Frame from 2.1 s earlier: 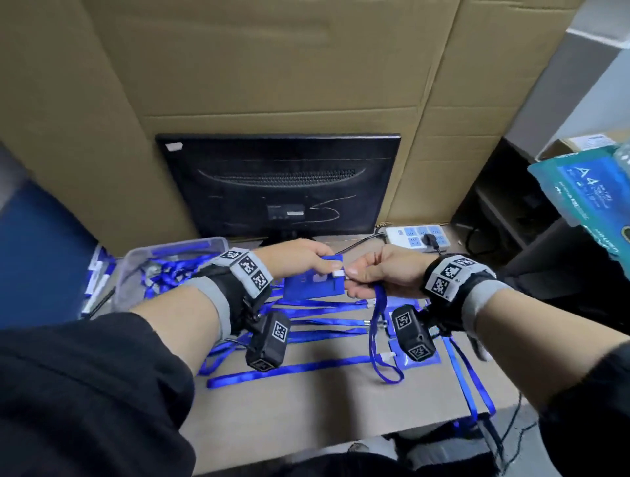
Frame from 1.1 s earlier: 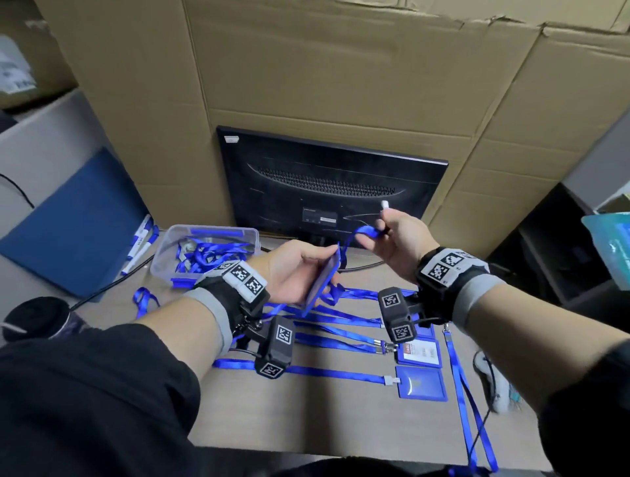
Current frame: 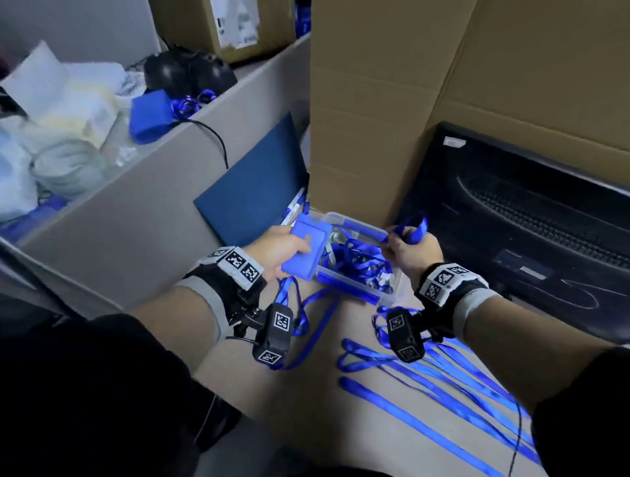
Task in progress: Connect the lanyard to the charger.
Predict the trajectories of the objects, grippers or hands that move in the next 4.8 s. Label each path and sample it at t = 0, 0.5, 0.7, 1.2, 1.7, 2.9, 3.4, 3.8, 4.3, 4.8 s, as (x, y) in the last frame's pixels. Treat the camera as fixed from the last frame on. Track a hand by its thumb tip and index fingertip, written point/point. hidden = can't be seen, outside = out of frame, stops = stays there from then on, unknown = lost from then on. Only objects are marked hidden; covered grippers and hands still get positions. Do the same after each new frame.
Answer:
blue card holder: (306, 247) (287, 295) (284, 330) (274, 316) (298, 254) (295, 203) (331, 255) (323, 262) (308, 261) (303, 267)
blue lanyard with white clip: (406, 241) (352, 257) (352, 257) (352, 257) hidden hidden hidden hidden hidden hidden
blue lanyard with metal clip: (310, 320) (310, 320) (310, 320) (310, 338) (311, 357) (337, 319) (329, 356) (324, 365) (349, 358) (356, 348)
left hand: (309, 251)/(312, 242) (290, 308)/(300, 308) (281, 344)/(289, 341) (271, 333)/(284, 327) (311, 272)/(338, 260) (293, 226)/(293, 227) (353, 258)/(361, 260) (353, 277)/(352, 273) (332, 258)/(312, 257) (302, 244)/(303, 260)
right hand: (388, 235)/(384, 240) (366, 267)/(365, 262) (361, 290)/(358, 284) (356, 307)/(350, 302) (319, 318)/(322, 310) (370, 327)/(374, 334) (351, 309)/(347, 307) (363, 277)/(353, 273) (358, 253)/(355, 267) (356, 273)/(348, 264)

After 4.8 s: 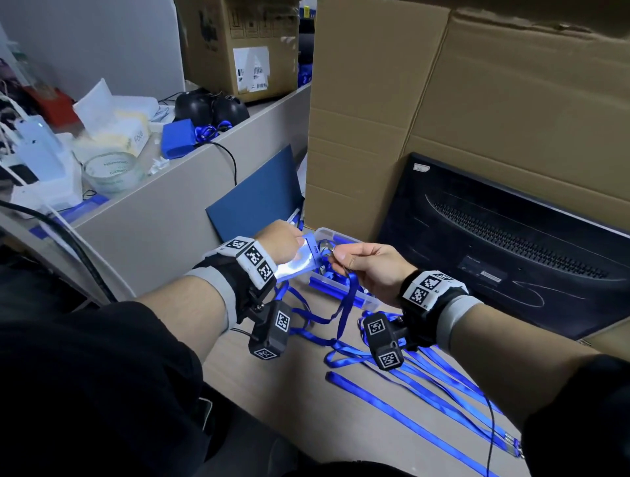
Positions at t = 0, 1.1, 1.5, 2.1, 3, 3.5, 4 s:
blue card holder: (298, 259) (313, 256) (371, 211) (599, 324) outside outside outside
blue lanyard with metal clip: (340, 310) (345, 306) (341, 299) (469, 293) (494, 425) (487, 430) (472, 420)
left hand: (298, 241)/(298, 252) (331, 240)/(336, 237) (362, 216)/(335, 212) (472, 292)/(457, 292) (507, 436)/(496, 434) (507, 442)/(496, 442) (504, 444)/(492, 449)
right hand: (341, 260)/(334, 254) (333, 259)/(334, 249) (358, 240)/(360, 239) (567, 322)/(578, 322) outside outside outside

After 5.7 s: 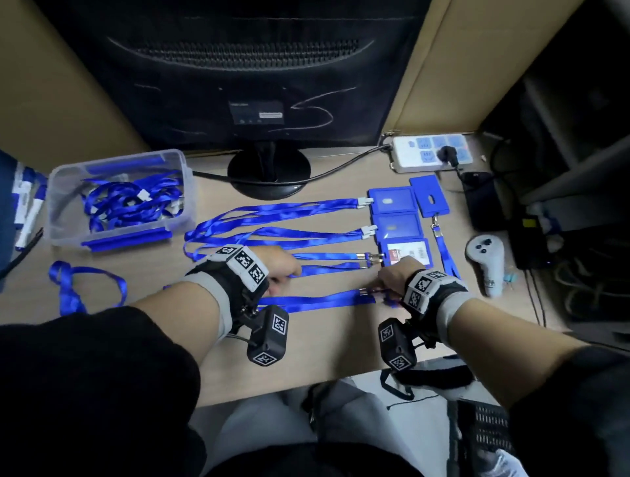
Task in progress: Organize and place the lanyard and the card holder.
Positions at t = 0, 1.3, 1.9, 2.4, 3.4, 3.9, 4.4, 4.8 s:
blue lanyard with metal clip: (285, 298) (319, 294) (279, 299) stops
blue card holder: (429, 195) (429, 195) (429, 195) (426, 189) (425, 209) (282, 232) (111, 280) (101, 280)
blue lanyard with metal clip: (447, 261) (447, 261) (447, 261) (470, 300) (487, 312) (350, 350) (200, 374) (187, 371)
left hand: (296, 277)/(288, 272) (401, 268)/(394, 275) (394, 216)/(392, 226) (391, 210)/(389, 219) (415, 222)/(421, 168) (309, 230)/(290, 233) (129, 259)/(120, 274) (115, 263)/(127, 258)
right hand: (378, 280)/(383, 283) (407, 282)/(429, 287) (434, 217)/(438, 212) (419, 209)/(446, 201) (445, 217)/(439, 219) (317, 222)/(312, 243) (158, 273)/(173, 278) (155, 274)/(159, 282)

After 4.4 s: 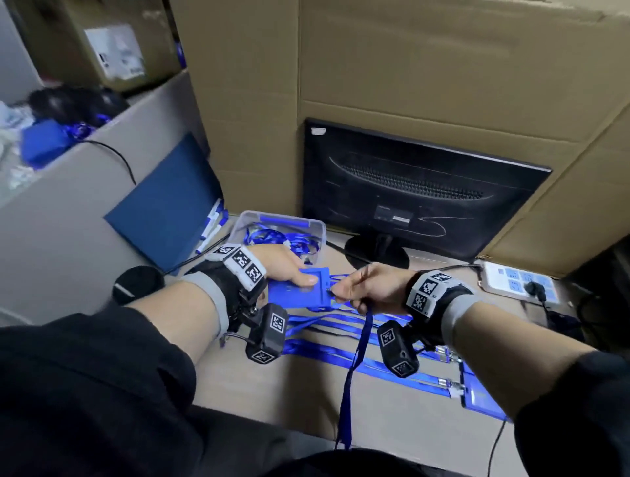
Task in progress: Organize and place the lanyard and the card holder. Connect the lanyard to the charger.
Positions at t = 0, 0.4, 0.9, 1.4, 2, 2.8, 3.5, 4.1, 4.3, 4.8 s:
blue card holder: (299, 289) (292, 287) (289, 285) (290, 289) (305, 266) (262, 238) (211, 300) (218, 320) (215, 326) (221, 276)
blue lanyard with metal clip: (354, 369) (338, 362) (336, 362) (326, 363) (322, 281) (304, 277) (265, 236) (261, 235) (269, 237) hidden
blue lanyard with metal hook: (231, 290) (231, 290) (231, 290) (231, 290) (231, 290) (231, 290) (231, 290) (231, 290) (231, 290) (253, 295)
left hand: (317, 280)/(302, 288) (306, 280)/(309, 279) (303, 281)/(296, 283) (299, 283)/(297, 284) (309, 267)/(310, 272) (268, 224)/(276, 235) (214, 311)/(222, 302) (222, 337)/(218, 341) (217, 339)/(216, 344) (222, 291)/(241, 282)
right hand: (336, 294)/(338, 302) (330, 295)/(332, 301) (327, 290)/(325, 299) (318, 295)/(316, 305) (348, 226)/(344, 218) (294, 257)/(295, 274) (266, 223)/(291, 222) (271, 246)/(277, 237) (281, 270)/(277, 265) (279, 282)/(257, 265)

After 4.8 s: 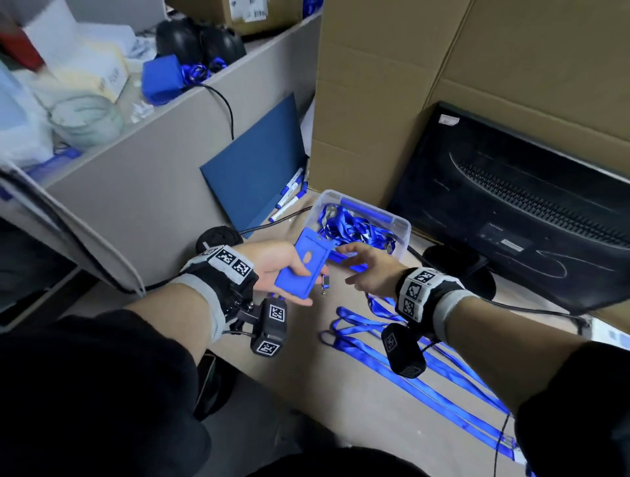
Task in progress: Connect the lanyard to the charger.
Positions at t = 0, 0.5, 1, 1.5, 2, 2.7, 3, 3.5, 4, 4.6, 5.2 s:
blue card holder: (304, 263) (318, 214) (312, 228) (296, 227) (303, 254) (544, 391) (580, 433) (525, 377) (507, 363) (539, 373) (522, 373)
blue lanyard with metal hook: (320, 283) (321, 273) (320, 271) (301, 274) (328, 266) (595, 447) outside outside outside outside outside
left hand: (302, 278)/(321, 273) (322, 229)/(346, 220) (327, 251)/(333, 237) (308, 245)/(319, 232) (312, 271)/(324, 264) (541, 421)/(556, 419) (578, 458)/outside (579, 384)/(533, 376) (548, 362)/(518, 362) (588, 375)/(549, 373) (570, 383)/(537, 376)
right hand: (359, 283)/(338, 258) (349, 229)/(339, 217) (368, 203)/(364, 203) (345, 230)/(339, 256) (381, 206)/(373, 206) outside outside (624, 408)/(595, 409) (587, 383)/(575, 388) (585, 380)/(583, 400) (571, 408)/(569, 409)

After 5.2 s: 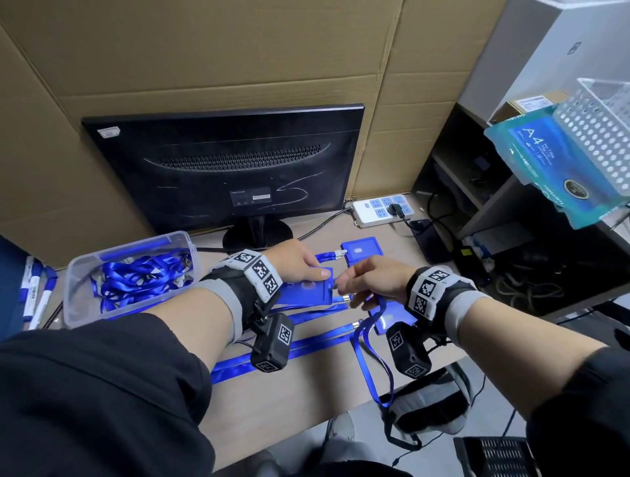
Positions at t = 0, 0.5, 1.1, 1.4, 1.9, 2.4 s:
blue card holder: (305, 290) (326, 262) (353, 250) (374, 265) (409, 337) (403, 347)
blue lanyard with metal hook: (367, 344) (342, 341) (321, 344) (298, 318) (325, 358) (327, 360)
left hand: (331, 271)/(313, 285) (335, 247)/(315, 239) (332, 269)/(334, 288) (329, 303)/(331, 325) (352, 349)/(354, 365) (358, 347)/(361, 362)
right hand: (340, 288)/(340, 289) (344, 280)/(336, 257) (349, 252)/(365, 232) (386, 266)/(383, 245) (425, 340)/(421, 335) (415, 350)/(418, 348)

